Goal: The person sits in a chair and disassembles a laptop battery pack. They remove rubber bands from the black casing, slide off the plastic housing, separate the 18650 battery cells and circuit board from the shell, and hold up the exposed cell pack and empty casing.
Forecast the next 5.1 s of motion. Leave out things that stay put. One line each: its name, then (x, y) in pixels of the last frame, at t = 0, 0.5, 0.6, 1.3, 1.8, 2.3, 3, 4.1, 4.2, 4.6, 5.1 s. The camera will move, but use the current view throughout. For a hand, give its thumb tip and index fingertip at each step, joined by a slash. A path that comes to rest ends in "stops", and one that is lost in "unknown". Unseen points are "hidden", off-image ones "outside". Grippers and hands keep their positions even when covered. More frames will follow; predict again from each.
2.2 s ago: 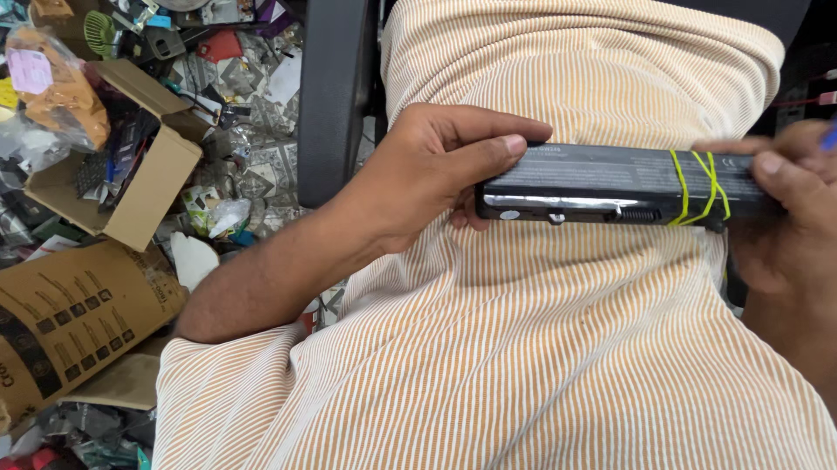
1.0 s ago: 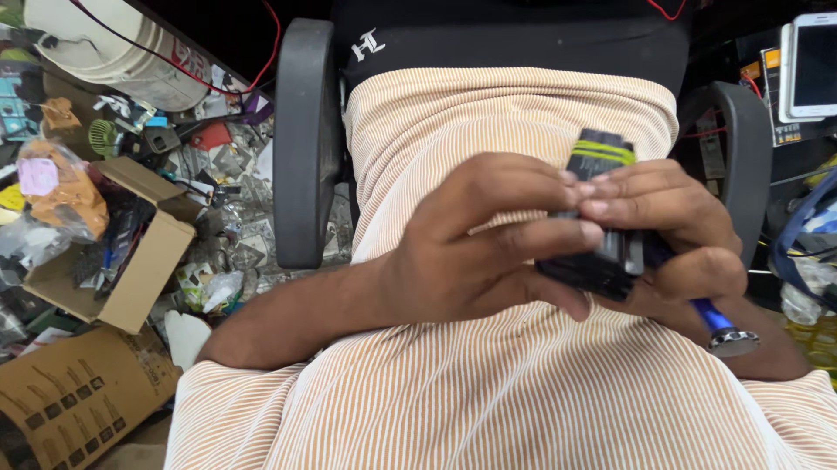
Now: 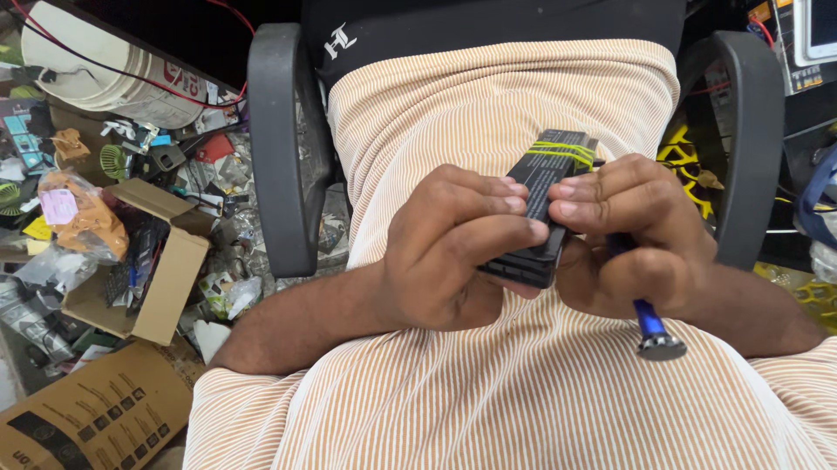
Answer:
laptop battery pack with blue and green cells: (544, 215) (531, 203) (523, 196) (519, 200) (522, 210) (527, 206) (511, 207) (513, 200) (510, 200) (538, 193) (541, 189)
black labelled plastic battery cover: (538, 193) (521, 183) (516, 178) (510, 182) (517, 192) (521, 187) hidden (506, 183) (504, 183) (532, 180) (539, 176)
yellow-green rubber band: (562, 151) (561, 139) (560, 137) (554, 137) (562, 152) (560, 156) hidden (548, 155) (545, 156) (576, 165) (592, 166)
blue precision screwdriver: (641, 303) (653, 236) (647, 229) (647, 219) (634, 253) (611, 258) (553, 226) (608, 250) (605, 249) (729, 222) (689, 106)
left hand: (553, 281)/(534, 223) (516, 258)/(490, 206) (507, 262)/(478, 202) (475, 263)/(452, 212) (477, 250)/(453, 224) (526, 265)/(500, 219) (490, 217)/(479, 213) (469, 256)/(449, 213) (467, 253)/(447, 212) (453, 273)/(437, 229) (493, 252)/(468, 183)
right hand: (557, 209)/(586, 235) (526, 222)/(611, 209) (522, 219)/(610, 211) (529, 221)/(608, 199) (515, 244)/(598, 226) (514, 210)/(581, 222) (514, 215)/(544, 206) (505, 223)/(578, 225) (500, 222)/(576, 224) (614, 251)/(688, 241) (625, 130)/(668, 138)

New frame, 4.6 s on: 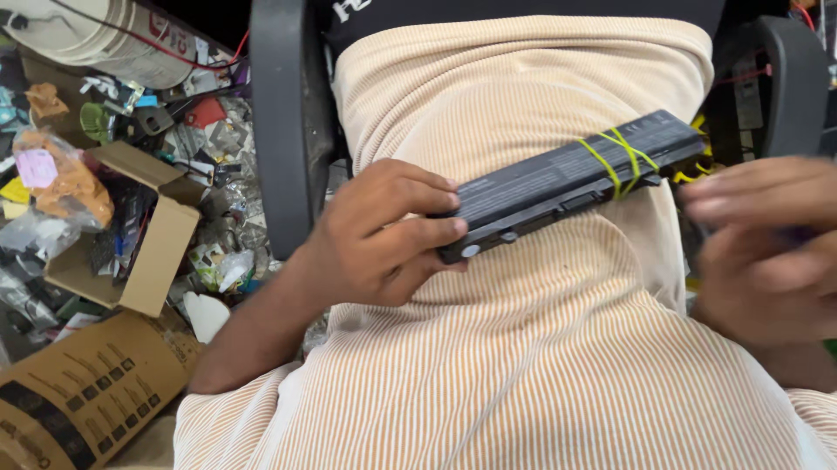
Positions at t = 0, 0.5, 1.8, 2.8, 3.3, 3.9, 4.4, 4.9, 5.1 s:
laptop battery pack with blue and green cells: (573, 189) (572, 183) (543, 184) (577, 216) (553, 213) (536, 204) (540, 208) (533, 203) (530, 204)
black labelled plastic battery cover: (568, 174) (571, 169) (542, 165) hidden hidden hidden hidden hidden hidden
yellow-green rubber band: (620, 161) (630, 160) (608, 165) (632, 208) (603, 202) (611, 210) (608, 219) (623, 208) (624, 208)
blue precision screwdriver: (793, 236) (737, 98) (717, 113) (710, 284) (647, 282) (663, 245) (658, 249) (676, 242) (661, 246)
left hand: (471, 270)/(457, 223) (522, 253)/(501, 176) outside/(803, 412) (529, 247)/(530, 196) (527, 233)/(532, 189) (501, 248)/(508, 184) (496, 212)/(496, 213) (497, 236)/(490, 172) (485, 229)/(487, 177)
right hand: (656, 259)/(738, 252) (662, 120)/(709, 133) (649, 137)/(691, 151) (606, 257)/(701, 257) (555, 251)/(651, 259) (560, 234)/(648, 239) (560, 228)/(643, 242) (576, 230)/(663, 242) (575, 229)/(659, 239)

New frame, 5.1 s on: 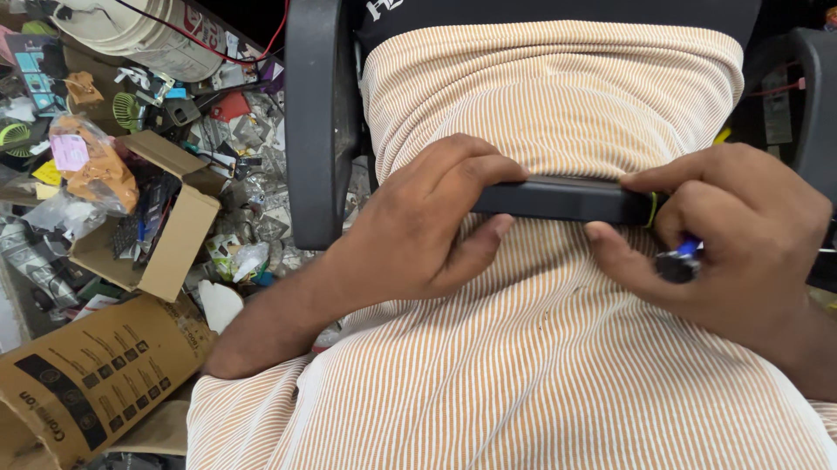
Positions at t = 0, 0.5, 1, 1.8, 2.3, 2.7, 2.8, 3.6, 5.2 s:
laptop battery pack with blue and green cells: (556, 201) (547, 215) (570, 201) (595, 192) (592, 182) (572, 177) (575, 171) (572, 151) (576, 140)
black labelled plastic battery cover: hidden hidden hidden hidden hidden (578, 172) (579, 167) (572, 134) (577, 124)
yellow-green rubber band: (651, 209) hidden hidden (634, 200) (655, 183) (626, 177) (627, 170) (625, 145) (633, 139)
blue precision screwdriver: (687, 249) (616, 277) (667, 252) (670, 244) outside outside (829, 99) (715, 93) (742, 70)
left hand: (510, 223)/(515, 171) (530, 241)/(521, 194) (544, 227)/(512, 186) (589, 207)/(550, 193) (584, 161)/(528, 170) (589, 137)/(516, 153) (604, 135)/(519, 152) (596, 96)/(524, 131) (607, 131)/(532, 115)
right hand: (599, 230)/(685, 242) (534, 240)/(616, 252) (575, 224)/(659, 244) (598, 210)/(668, 242) (719, 153)/(791, 215) (831, 96)/(758, 143) (822, 93)/(754, 138) (673, 96)/(653, 112) (713, 63)/(681, 83)

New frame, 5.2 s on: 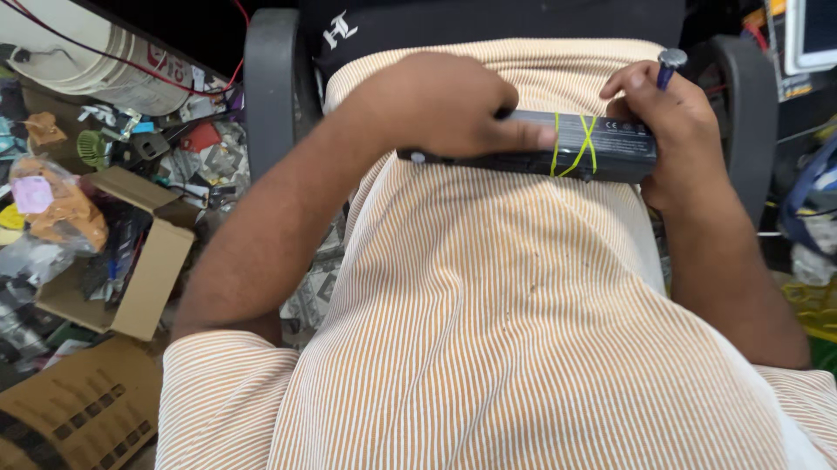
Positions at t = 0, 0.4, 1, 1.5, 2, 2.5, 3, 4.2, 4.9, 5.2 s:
laptop battery pack with blue and green cells: (526, 149) (530, 116) (486, 6) outside (492, 12) (504, 21) (520, 61) (470, 9) (463, 14) (457, 19)
black labelled plastic battery cover: (526, 134) (530, 106) outside outside (488, 11) (501, 19) (519, 68) (470, 9) (463, 14) (451, 14)
yellow-green rubber band: (577, 145) (574, 106) outside outside outside outside (569, 23) outside outside outside
left hand: (550, 139)/(484, 128) (540, 143)/(499, 96) (491, 8)/(475, 28) (499, 9)/outside (503, 61)/outside (522, 71)/(495, 8) (494, 109)/(486, 42) (497, 51)/(455, 18) (497, 48)/(454, 3) (499, 37)/(471, 21)

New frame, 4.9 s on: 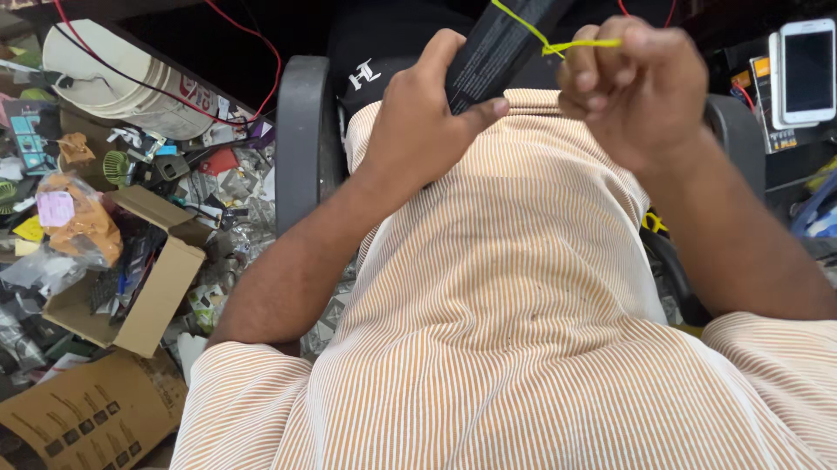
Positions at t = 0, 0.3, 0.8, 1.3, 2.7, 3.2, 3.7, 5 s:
laptop battery pack with blue and green cells: (479, 72) (473, 76) (503, 103) (507, 90) (472, 113) (414, 67) (397, 48) (448, 82)
black labelled plastic battery cover: (479, 72) (466, 72) (488, 88) (509, 104) (466, 108) (412, 72) (406, 51) (509, 54)
yellow-green rubber band: (549, 43) (522, 45) (565, 37) (613, 29) hidden hidden hidden hidden
left hand: (508, 101)/(471, 63) (510, 93)/(485, 77) (471, 97)/(485, 78) (490, 118)/(488, 74) (467, 46)/(503, 93) outside/(418, 51) outside/(396, 2) (383, 48)/(467, 41)
right hand: (633, 24)/(629, 80) (541, 80)/(562, 89) outside/(637, 8) (566, 94)/(578, 34) (552, 26)/(539, 35) unknown

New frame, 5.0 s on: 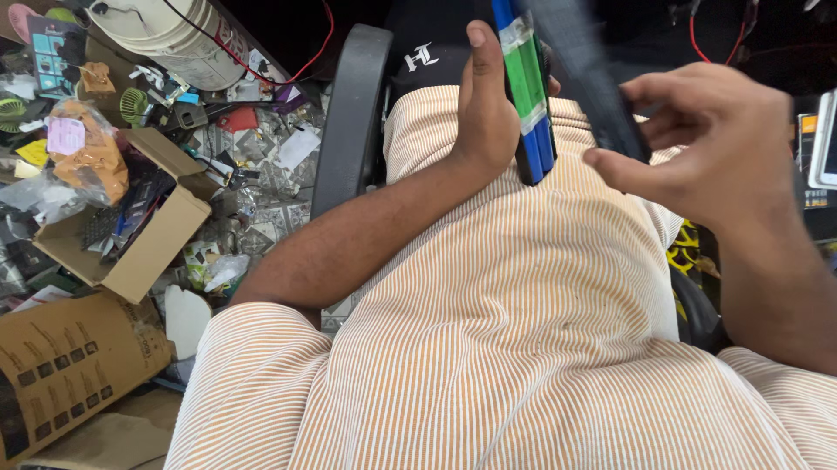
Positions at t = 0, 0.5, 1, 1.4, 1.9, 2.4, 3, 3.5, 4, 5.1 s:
laptop battery pack with blue and green cells: (526, 78) (492, 28) outside outside outside outside outside outside outside outside
black labelled plastic battery cover: (582, 63) outside outside outside stops
left hand: (473, 30)/(551, 40) outside/(527, 4) outside outside outside outside outside outside outside outside

